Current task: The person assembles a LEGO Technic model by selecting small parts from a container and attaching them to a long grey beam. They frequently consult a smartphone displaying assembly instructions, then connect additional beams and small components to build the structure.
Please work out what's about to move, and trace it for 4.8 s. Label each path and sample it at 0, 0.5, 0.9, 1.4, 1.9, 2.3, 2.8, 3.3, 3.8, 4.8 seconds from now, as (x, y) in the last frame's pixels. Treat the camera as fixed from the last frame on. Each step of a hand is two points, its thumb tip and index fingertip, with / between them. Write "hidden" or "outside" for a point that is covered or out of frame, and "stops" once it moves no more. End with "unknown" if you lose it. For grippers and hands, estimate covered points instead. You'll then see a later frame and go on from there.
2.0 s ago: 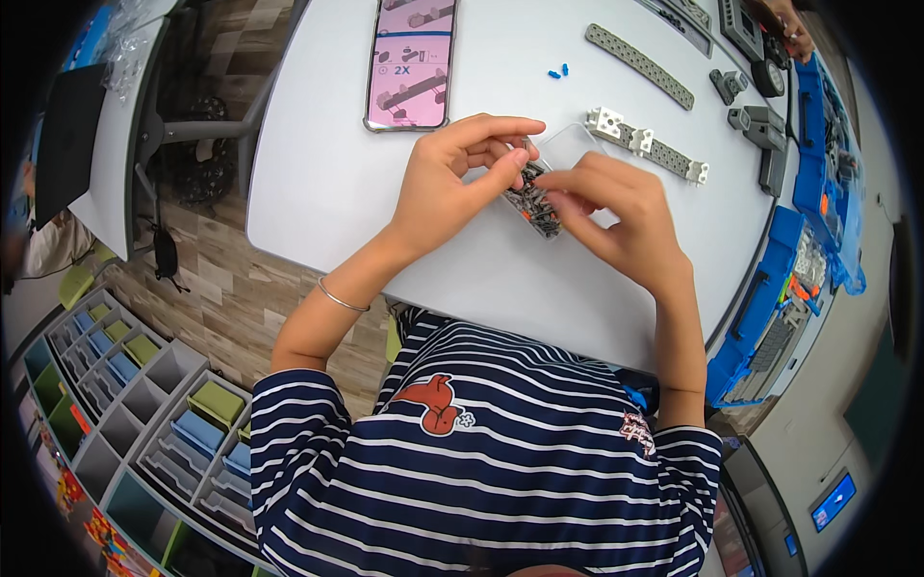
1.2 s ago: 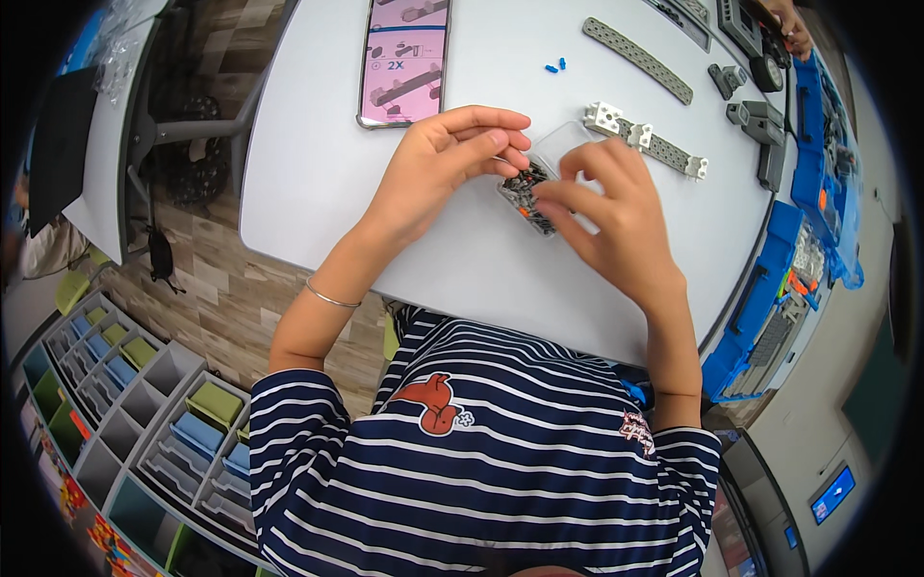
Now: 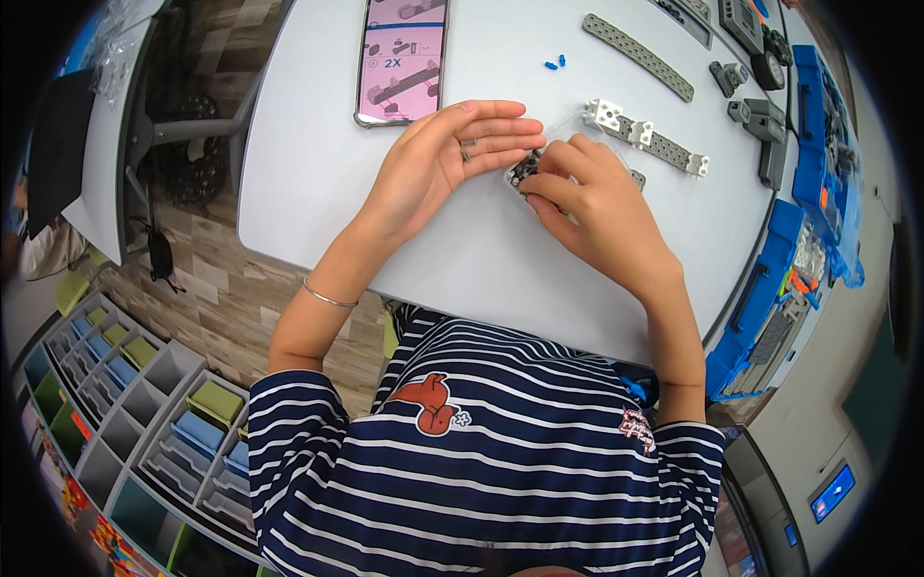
clear plastic box of small pins: (531, 176) (558, 192) stops
grey beam with white connectors: (648, 140) (648, 140) (648, 140) (648, 140) (648, 135) (643, 120) (637, 105) (634, 131) stops
bunch of small grey pins: (466, 149) (481, 162) (477, 155) (476, 159) (478, 164) (477, 164) (482, 170) (491, 171) (489, 168) hidden
left hand: (468, 97)/(523, 110) (482, 107)/(539, 124) (488, 112)/(538, 120) (492, 119)/(539, 128) (496, 122)/(540, 133) (498, 122)/(540, 133) (487, 115)/(543, 141) (495, 120)/(549, 143) (495, 123)/(545, 143) outside
right hand: (538, 203)/(534, 193) (555, 162)/(540, 140) (595, 175)/(587, 156) (599, 179)/(586, 159) (604, 178)/(595, 166) (605, 175)/(595, 166) (563, 172)/(569, 160) (584, 202)/(580, 198) (571, 198)/(569, 190) (652, 219)/(659, 210)

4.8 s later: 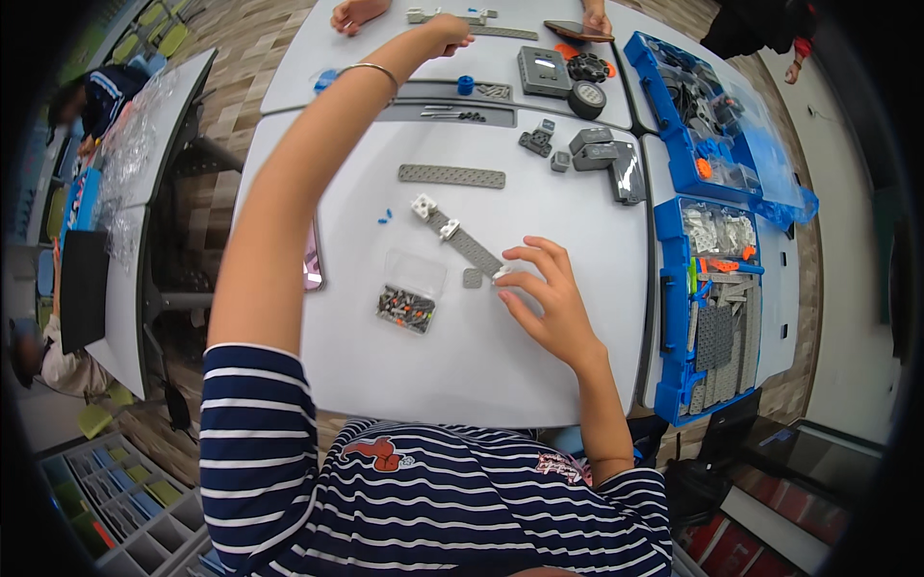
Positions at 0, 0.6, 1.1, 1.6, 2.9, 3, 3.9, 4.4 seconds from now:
left hand: (466, 37)/(478, 41) (469, 47)/(472, 46) (480, 43)/(484, 43) (480, 58)/(483, 56) (425, 92)/(427, 85) (425, 92)/(426, 84) (389, 311)/(387, 288) (421, 331)/(404, 298)
right hand: (505, 298)/(505, 288) (518, 303)/(518, 289) (521, 301)/(520, 289) (522, 300)/(523, 287) (527, 305)/(522, 288) (526, 305)/(521, 288) (485, 306)/(476, 295) (429, 306)/(423, 296)

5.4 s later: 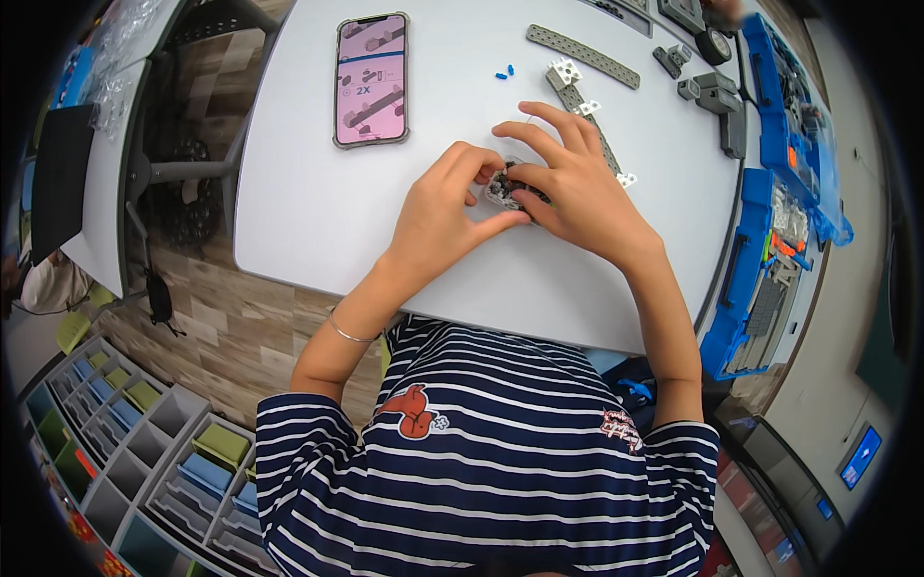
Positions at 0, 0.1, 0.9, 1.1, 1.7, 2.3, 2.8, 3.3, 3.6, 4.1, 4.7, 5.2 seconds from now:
clear plastic box of small pins: (515, 189) (516, 190) (528, 195) (528, 196) (535, 195) (536, 194) (536, 194) (534, 195) (527, 190) (526, 182) stops
small grey pin: hidden hidden hidden hidden hidden (553, 189) (561, 191) (600, 186) stops
left hand: (520, 219)/(504, 166) (519, 219)/(505, 166) (522, 221)/(517, 177) (525, 217)/(527, 179) (538, 202)/(535, 183) (540, 199)/(545, 181) (552, 198)/(560, 184) (531, 197)/(531, 178) (530, 189)/(532, 173) (523, 190)/(528, 171) (518, 181)/(528, 170) (512, 202)/(524, 181)
right hand: (523, 192)/(523, 184) (519, 193)/(522, 185) (560, 191)/(563, 189) (557, 206)/(555, 202) (573, 211)/(571, 197) (574, 210)/(567, 196) (564, 199)/(563, 178) (601, 193)/(603, 190) stops

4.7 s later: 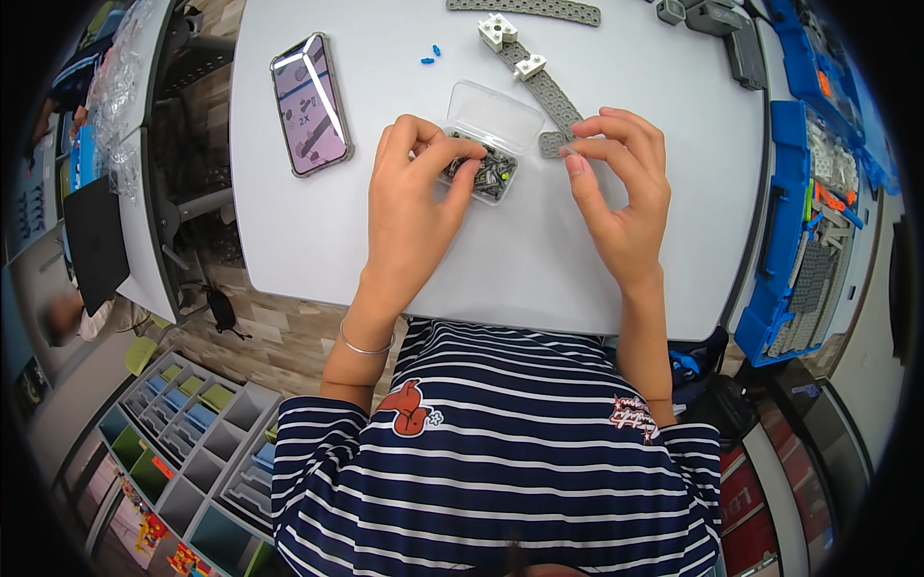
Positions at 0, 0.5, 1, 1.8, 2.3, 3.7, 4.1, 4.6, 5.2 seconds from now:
clear plastic box of small pins: (481, 169) (478, 163) (474, 155) (488, 161) (493, 163) (500, 176) (501, 169) (506, 176) (500, 179)
small grey pin: (566, 150) (568, 150) (567, 152) (570, 151) (571, 150) hidden (579, 151) stops
left hand: (474, 168)/(478, 155) (472, 192)/(476, 168) (487, 176)/(455, 173) (504, 173)/(505, 160) (509, 183)/(510, 165) (497, 195)/(493, 188) (490, 189)/(492, 186) (493, 196)/(491, 195) (503, 199)/(513, 194)

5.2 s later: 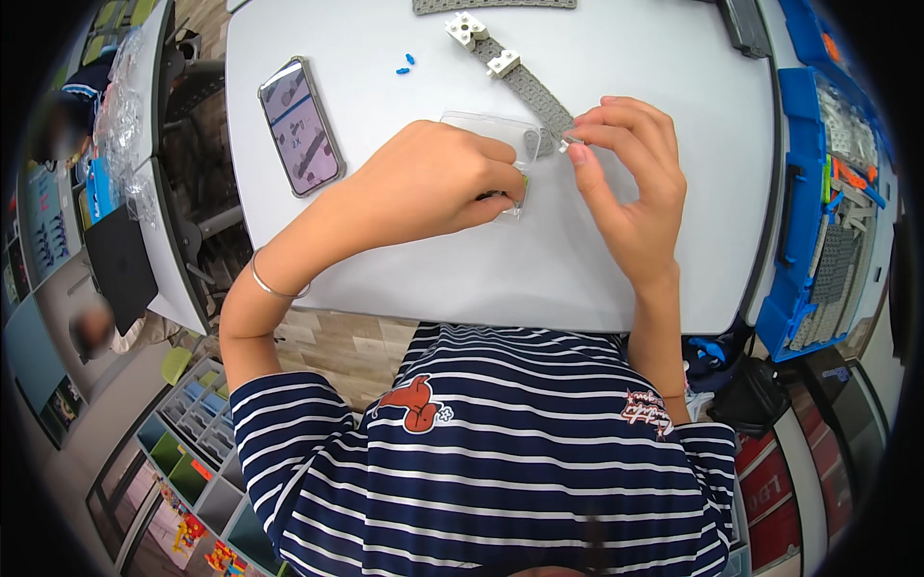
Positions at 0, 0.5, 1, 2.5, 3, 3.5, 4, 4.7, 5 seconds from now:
small grey pin: (570, 140) outside outside hidden hidden hidden hidden hidden hidden
small grey pin: hidden hidden hidden hidden hidden hidden (534, 174) (539, 22) outside
left hand: (494, 202)/(504, 196) outside outside (493, 221)/(496, 196) (495, 214)/(497, 192) (497, 213)/(498, 192) (500, 213)/(499, 192) (518, 295)/(523, 280) (497, 302)/(511, 282)
right hand: (574, 151)/(576, 138) outside outside (544, 198)/(548, 196) (543, 190)/(547, 193) (554, 183)/(552, 180) (552, 181)/(552, 176) (542, 19)/(548, 10) outside

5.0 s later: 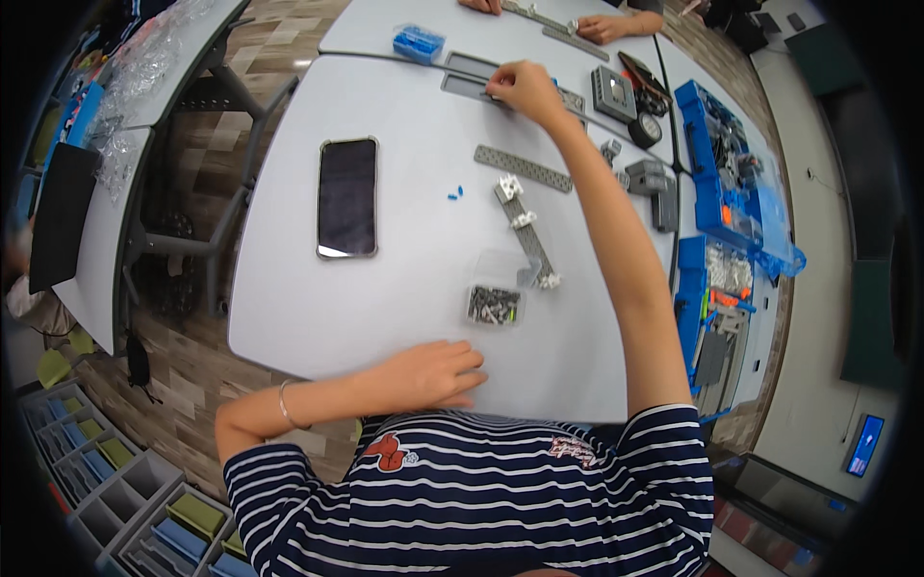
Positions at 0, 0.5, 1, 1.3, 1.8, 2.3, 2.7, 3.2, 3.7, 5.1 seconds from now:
left hand: (460, 395)/(474, 379) (442, 387)/(461, 374) (482, 318)/(497, 304) (320, 246)/(331, 220) (320, 250)/(326, 215) (317, 240)/(310, 197) (324, 240)/(318, 197) (310, 239)/(305, 198) (315, 237)/(317, 210) (338, 234)/(332, 214)
right hand: (489, 89)/(494, 84) (529, 200)/(527, 163) (493, 331)/(530, 262) (492, 334)/(517, 275) (494, 339)/(521, 286) (495, 337)/(510, 280) (497, 341)/(491, 312) (494, 337)/(491, 315) (491, 324)/(491, 301) (497, 328)/(498, 299)

